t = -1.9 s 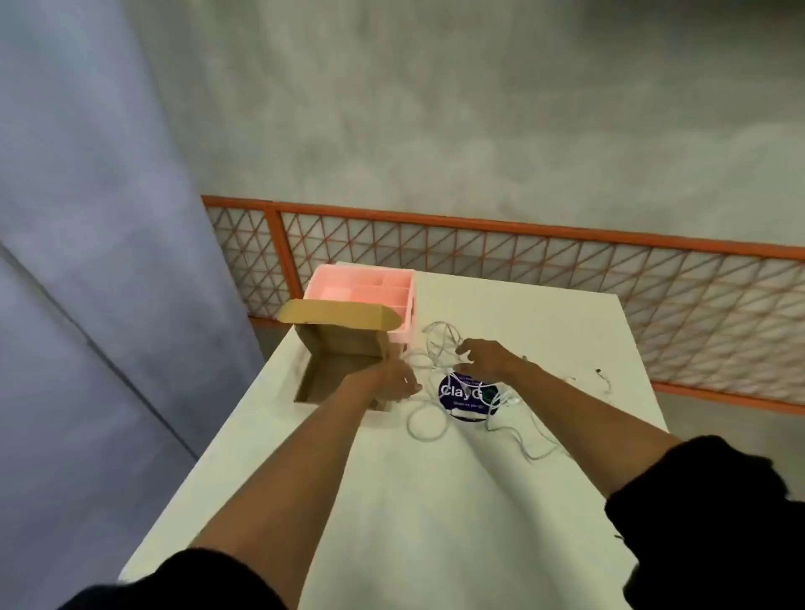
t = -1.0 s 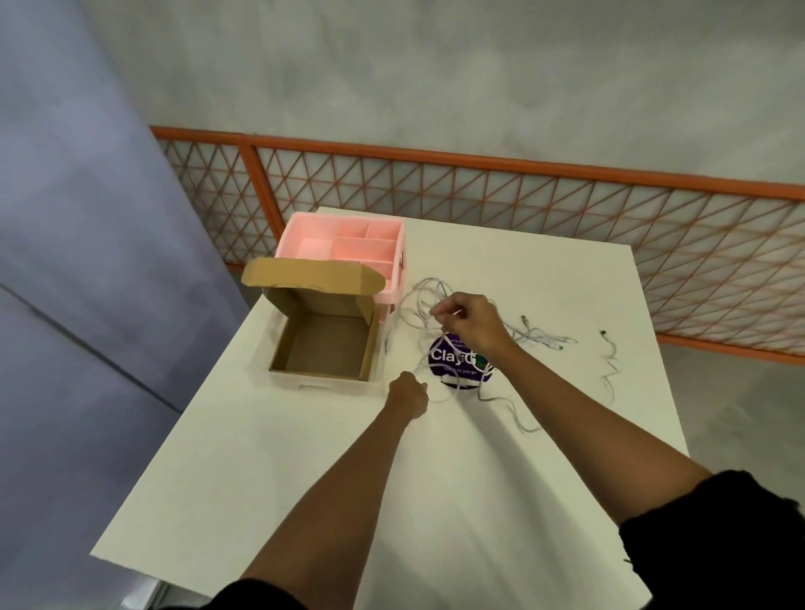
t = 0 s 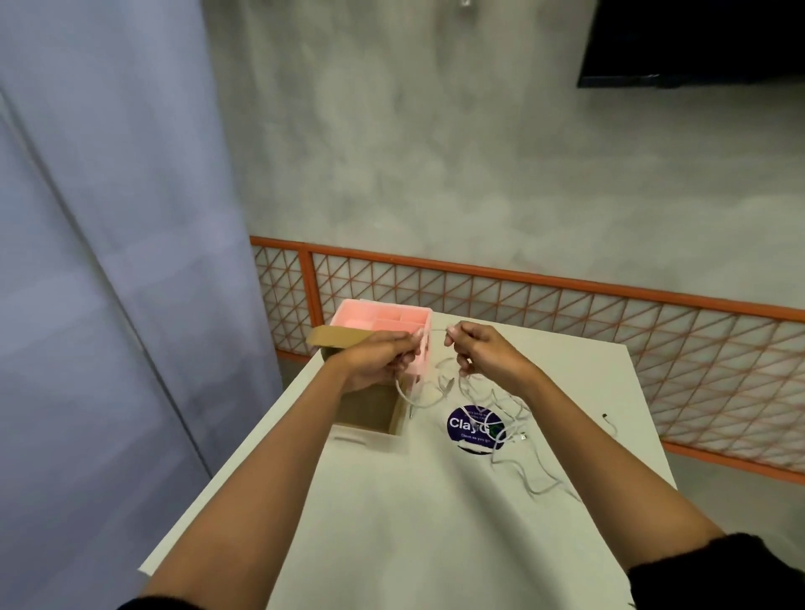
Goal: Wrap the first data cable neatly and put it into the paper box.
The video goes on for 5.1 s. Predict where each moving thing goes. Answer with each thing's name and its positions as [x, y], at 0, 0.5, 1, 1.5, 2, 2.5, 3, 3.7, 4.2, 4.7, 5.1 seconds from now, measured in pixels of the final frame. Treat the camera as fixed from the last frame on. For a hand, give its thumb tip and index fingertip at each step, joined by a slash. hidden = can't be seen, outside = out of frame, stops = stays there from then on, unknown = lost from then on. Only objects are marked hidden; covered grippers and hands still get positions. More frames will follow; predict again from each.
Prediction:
white data cable: [434, 358] [427, 326] [423, 363] [424, 346] [427, 338] [423, 320] [415, 335] [424, 320] [436, 316] [434, 318] [423, 302]
left hand: [422, 336]/[422, 353] [389, 305]/[416, 304] [401, 314]/[419, 322] [421, 307]/[433, 350] [418, 327]/[429, 340] [404, 297]/[434, 298] [418, 297]/[439, 297] [423, 320]/[446, 324] [430, 300]/[433, 310] [423, 298]/[425, 310] [414, 278]/[437, 276]
right hand: [448, 328]/[446, 346] [445, 340]/[442, 358] [420, 370]/[426, 388] [429, 326]/[433, 334] [430, 316]/[436, 318] [454, 327]/[446, 346] [417, 368]/[421, 391] [447, 276]/[452, 289] [451, 288]/[443, 304] [447, 292]/[451, 306] [457, 332]/[451, 353]

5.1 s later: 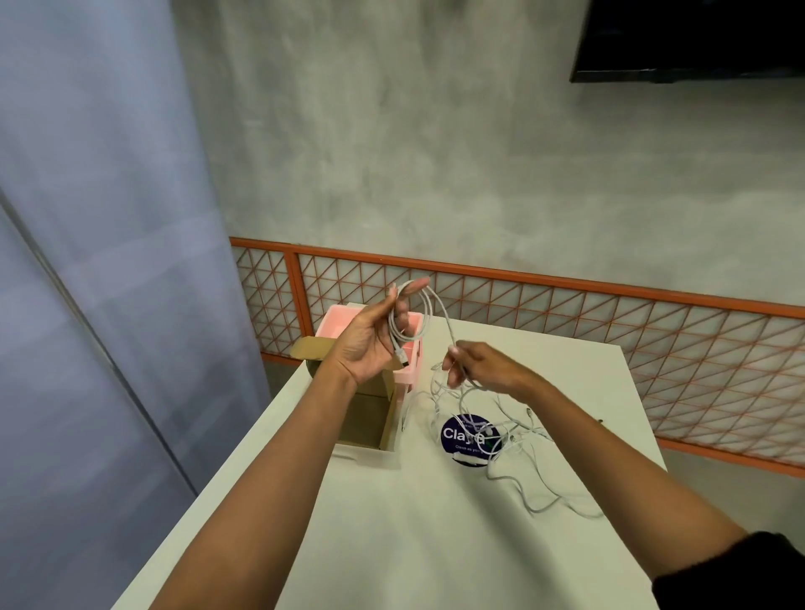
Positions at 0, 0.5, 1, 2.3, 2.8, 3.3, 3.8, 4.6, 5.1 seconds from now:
white data cable: [415, 317] [409, 327] [425, 341] [436, 344] [440, 347] [420, 320] [443, 335] [433, 324] [427, 323]
left hand: [405, 293]/[429, 288] [410, 293]/[426, 288] [428, 314]/[440, 323] [417, 319]/[426, 336] [429, 308]/[422, 333] [404, 289]/[403, 315] [432, 305]/[417, 331] [417, 295]/[414, 324] [409, 293]/[418, 318]
right hand: [451, 346]/[446, 368] [421, 369]/[426, 399] [437, 309]/[441, 328] [431, 300]/[450, 336] [432, 294]/[450, 331] [458, 356]/[460, 372] [482, 271]/[476, 279] [437, 293]/[438, 338] [428, 335]/[439, 337]

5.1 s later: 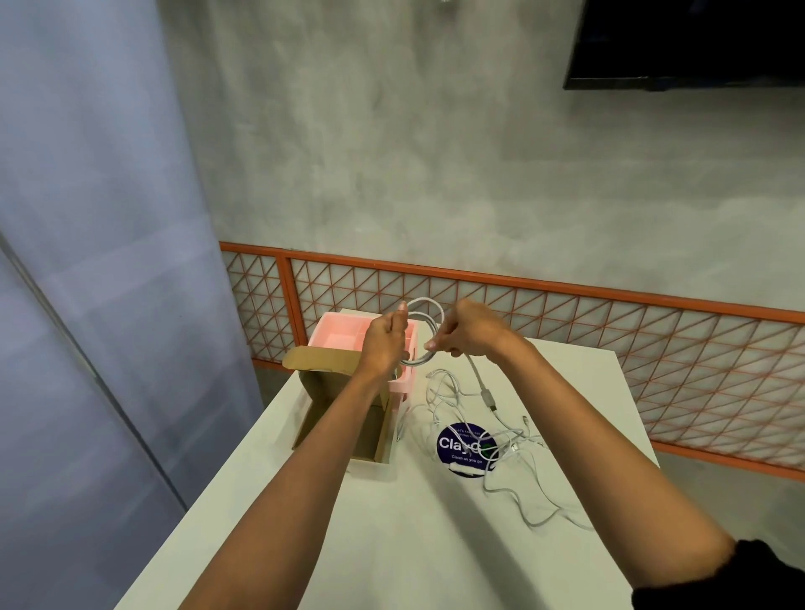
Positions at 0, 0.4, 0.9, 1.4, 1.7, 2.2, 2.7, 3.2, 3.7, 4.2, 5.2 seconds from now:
white data cable: [423, 333] [421, 344] [422, 343] [421, 346] [420, 350] [425, 356] [418, 339] [424, 343] [418, 347] [407, 347] [409, 352]
left hand: [404, 302]/[413, 328] [402, 313]/[414, 334] [402, 312]/[411, 338] [409, 310]/[421, 332] [409, 321]/[418, 339] [435, 336]/[433, 338] [411, 315]/[417, 320] [423, 321]/[425, 330] [416, 323]/[413, 330] [406, 324]/[403, 327] [391, 332]/[408, 340]
right hand: [424, 346]/[435, 347] [431, 307]/[424, 320] [428, 326]/[453, 308] [418, 333]/[420, 339] [437, 311]/[436, 322] [453, 322]/[451, 330] [475, 331]/[467, 324] [447, 338]/[441, 334] [423, 356]/[428, 362] [417, 325]/[430, 339] [484, 282]/[478, 296]

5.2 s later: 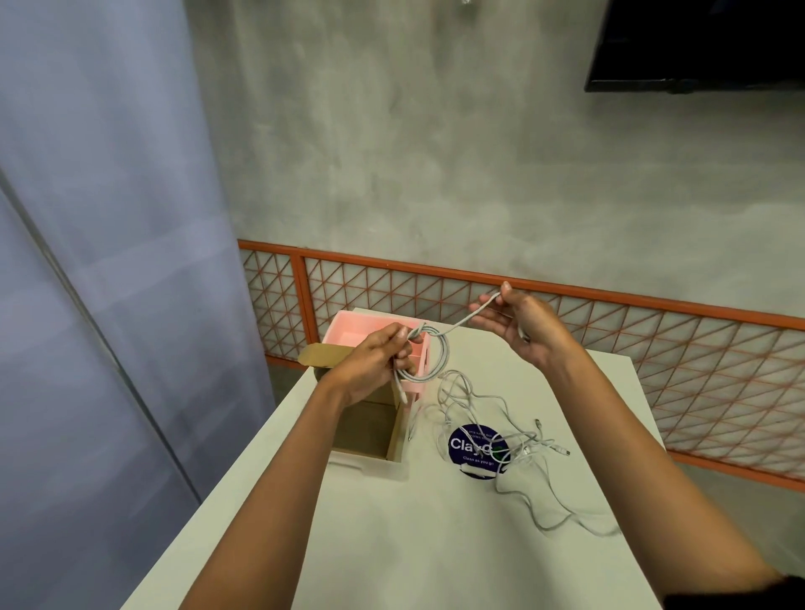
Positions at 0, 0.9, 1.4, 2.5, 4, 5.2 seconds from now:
white data cable: [425, 351] [408, 347] [423, 346] [400, 338] [413, 339] [417, 345]
left hand: [407, 332]/[425, 340] [416, 331]/[416, 320] [431, 332]/[429, 322] [402, 322]/[392, 313] [431, 328]/[430, 315] [432, 331]/[425, 322]
right hand: [501, 284]/[495, 297] [479, 334]/[478, 337] [443, 337]/[434, 341] [428, 343]/[425, 346] [487, 316]/[476, 317] [423, 356]/[419, 347]

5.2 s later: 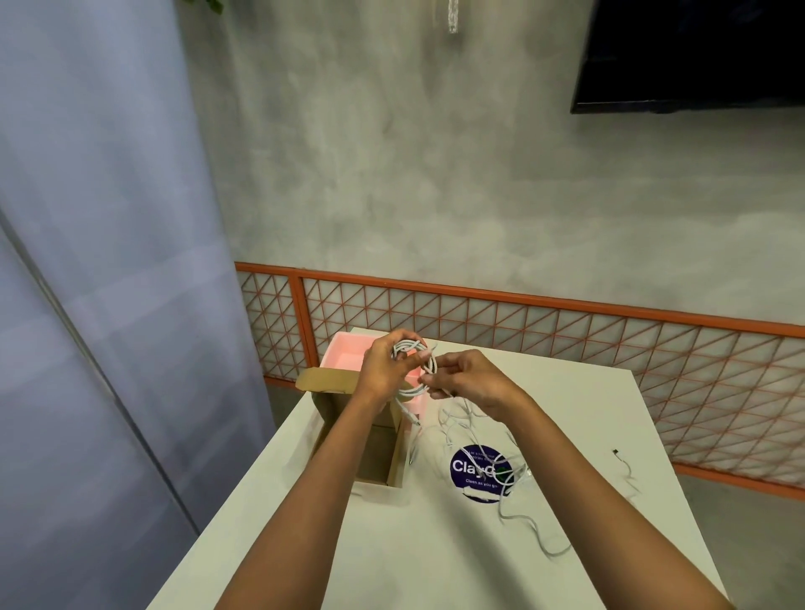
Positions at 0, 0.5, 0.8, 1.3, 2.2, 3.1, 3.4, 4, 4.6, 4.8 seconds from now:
white data cable: [414, 369] [407, 367] [403, 361] [410, 365] [427, 360] [427, 357] [424, 349] [443, 336] [446, 340] [448, 340]
left hand: [429, 353]/[422, 345] [415, 350]/[408, 340] [415, 342]/[405, 334] [423, 348]/[414, 339] [442, 350]/[438, 333] [442, 345]/[437, 331] [439, 336]/[427, 319] [433, 343]/[431, 338] [435, 344]/[436, 342] [440, 345]/[437, 343]
right hand: [420, 380]/[417, 370] [425, 366]/[427, 371] [436, 366]/[437, 369] [466, 351]/[465, 357] [453, 352]/[451, 350] [434, 364]/[431, 376] [432, 365]/[424, 361] [449, 350]/[453, 344] [452, 354]/[470, 334] [452, 355]/[473, 340]

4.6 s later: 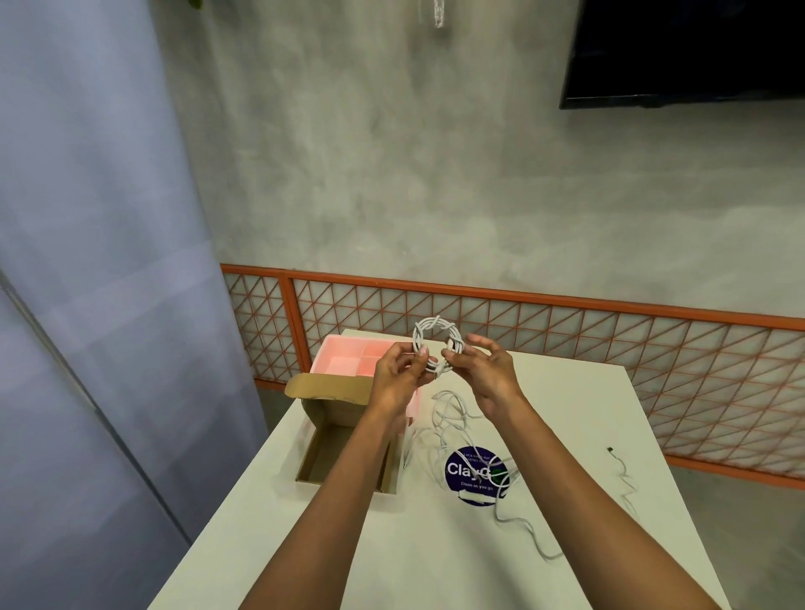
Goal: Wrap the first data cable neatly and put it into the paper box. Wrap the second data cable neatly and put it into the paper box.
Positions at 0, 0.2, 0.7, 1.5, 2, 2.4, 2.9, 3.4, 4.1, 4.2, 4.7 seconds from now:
white data cable: [438, 343] [440, 344] [435, 340] [444, 344] [432, 369] [394, 451] [349, 453] [344, 469] stops
left hand: [426, 348]/[427, 346] [432, 349]/[428, 346] [421, 347]/[426, 344] [426, 345]/[438, 341] [414, 369]/[411, 356] [378, 450]/[374, 443] [340, 446]/[336, 441] [332, 453]/[327, 448] [396, 458]/[392, 468] [419, 464]/[414, 477] [451, 467]/[433, 459]
right hand: [444, 357]/[462, 336] [444, 359]/[465, 342] [442, 353]/[452, 334] [466, 338]/[455, 332] [454, 359]/[451, 355] [413, 448]/[412, 445] [370, 456]/[371, 451] [368, 456]/[369, 460] [426, 481]/[415, 483] [444, 483]/[439, 487] [479, 481]/[476, 468]

